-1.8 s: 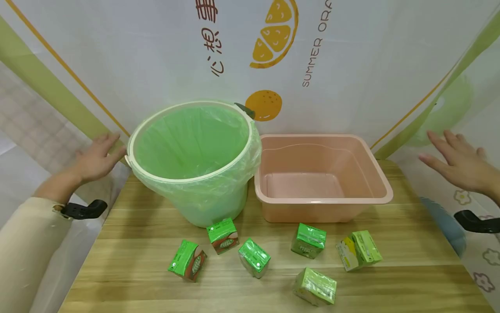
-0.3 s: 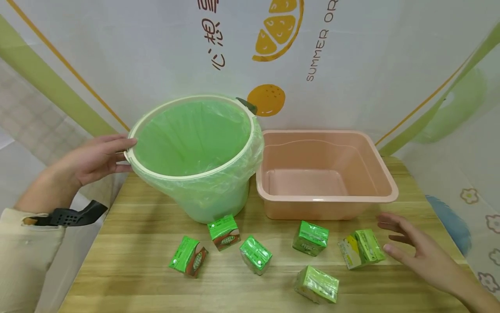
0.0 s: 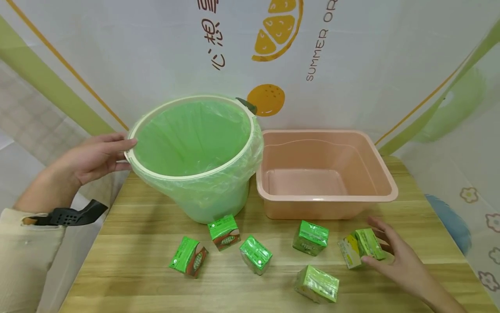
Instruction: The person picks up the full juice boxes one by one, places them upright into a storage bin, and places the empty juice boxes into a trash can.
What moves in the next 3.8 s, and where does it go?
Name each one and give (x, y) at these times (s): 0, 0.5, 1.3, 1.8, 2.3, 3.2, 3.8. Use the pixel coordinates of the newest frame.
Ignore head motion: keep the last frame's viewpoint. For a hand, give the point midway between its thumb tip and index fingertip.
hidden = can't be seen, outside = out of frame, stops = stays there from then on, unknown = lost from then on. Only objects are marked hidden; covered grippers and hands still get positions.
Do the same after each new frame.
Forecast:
yellow and green juice box: (361, 249) (359, 248) (371, 242) (352, 207) (311, 163) (224, 112) (218, 164)
right hand: (363, 236) (352, 238) (362, 228) (342, 191) (297, 145) (211, 92) (200, 114)

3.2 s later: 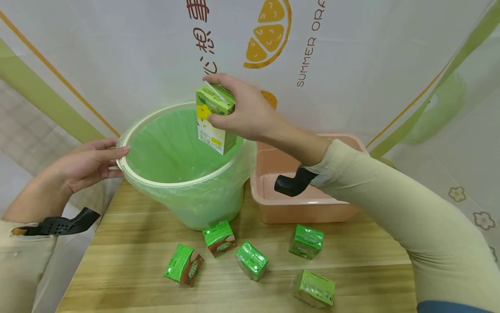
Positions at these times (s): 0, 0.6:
yellow and green juice box: (216, 117) (212, 169)
right hand: (204, 98) (193, 120)

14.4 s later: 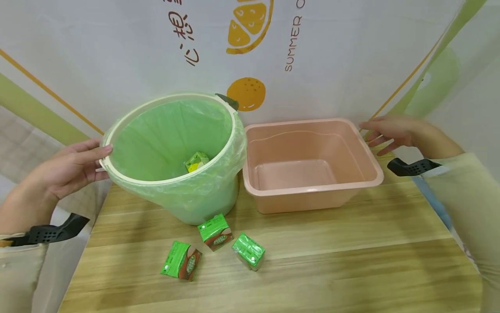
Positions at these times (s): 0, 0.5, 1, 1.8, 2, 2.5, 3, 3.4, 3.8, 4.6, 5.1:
brown juice box with green top: (181, 261) (181, 261) (181, 261) (181, 261) (181, 261) (181, 260) (180, 259) (168, 263) (151, 263) (202, 219) (247, 202)
right hand: (357, 126) (356, 141) stops

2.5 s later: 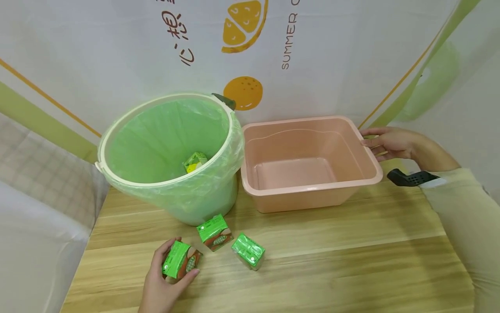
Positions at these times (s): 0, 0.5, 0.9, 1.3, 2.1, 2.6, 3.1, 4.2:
brown juice box with green top: (180, 261) (180, 260) (167, 264) (150, 265) (200, 220) (245, 203) (281, 177) (319, 131)
left hand: (184, 255) (181, 251) (170, 254) (154, 253) (206, 211) (253, 193) (287, 161) (325, 116)

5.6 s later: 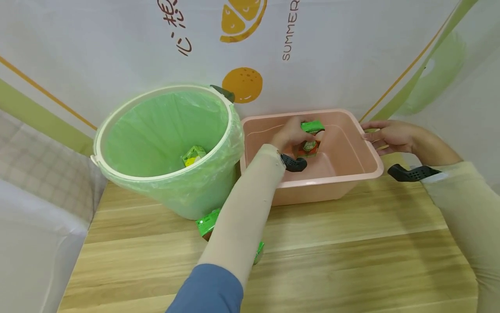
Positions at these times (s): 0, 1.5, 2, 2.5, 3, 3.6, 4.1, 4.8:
brown juice box with green top: (310, 138) (309, 150) stops
left hand: (312, 131) (305, 151) (312, 142) (337, 125) (349, 158) (303, 187) (248, 203) (203, 227)

